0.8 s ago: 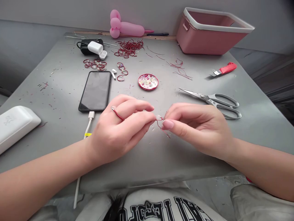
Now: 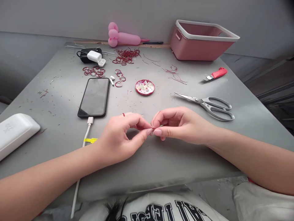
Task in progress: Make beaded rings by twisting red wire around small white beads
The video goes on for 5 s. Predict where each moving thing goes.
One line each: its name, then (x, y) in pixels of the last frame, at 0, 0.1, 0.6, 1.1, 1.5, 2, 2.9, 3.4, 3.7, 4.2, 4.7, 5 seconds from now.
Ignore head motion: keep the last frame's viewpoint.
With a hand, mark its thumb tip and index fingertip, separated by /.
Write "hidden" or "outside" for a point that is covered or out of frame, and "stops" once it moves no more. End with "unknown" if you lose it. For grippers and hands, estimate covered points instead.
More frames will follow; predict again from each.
red wire ring with white bead: (153, 131) (152, 130) (151, 129) (151, 130) (150, 128) (156, 141) (155, 133) (152, 131) (152, 132) (152, 127) (152, 128) (153, 132)
left hand: (148, 130)/(150, 133) (148, 130)/(150, 134) (147, 129)/(148, 132) (148, 129)/(149, 133) (147, 123)/(144, 126) (157, 134)/(151, 138) (151, 130)/(156, 135) (147, 129)/(151, 134) (149, 130)/(152, 133) (145, 125)/(150, 129) (149, 128)/(150, 131) (148, 131)/(151, 134)
right hand: (155, 137)/(155, 133) (154, 136)/(155, 132) (154, 133)/(153, 132) (156, 128)/(158, 134) (152, 126)/(151, 128) (158, 134)/(160, 138) (158, 121)/(164, 134) (160, 131)/(157, 140) (160, 137)/(160, 146) (156, 129)/(155, 129) (158, 128)/(156, 133) (158, 129)/(158, 137)

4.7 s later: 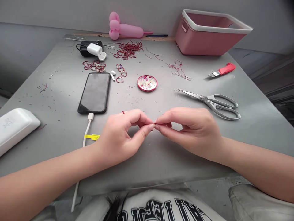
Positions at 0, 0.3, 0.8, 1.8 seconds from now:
red wire ring with white bead: (154, 126) (155, 130) (154, 131) (154, 132)
right hand: (160, 126)/(158, 131) (160, 127)/(160, 136) (155, 133)/(154, 132) (156, 132)/(156, 132)

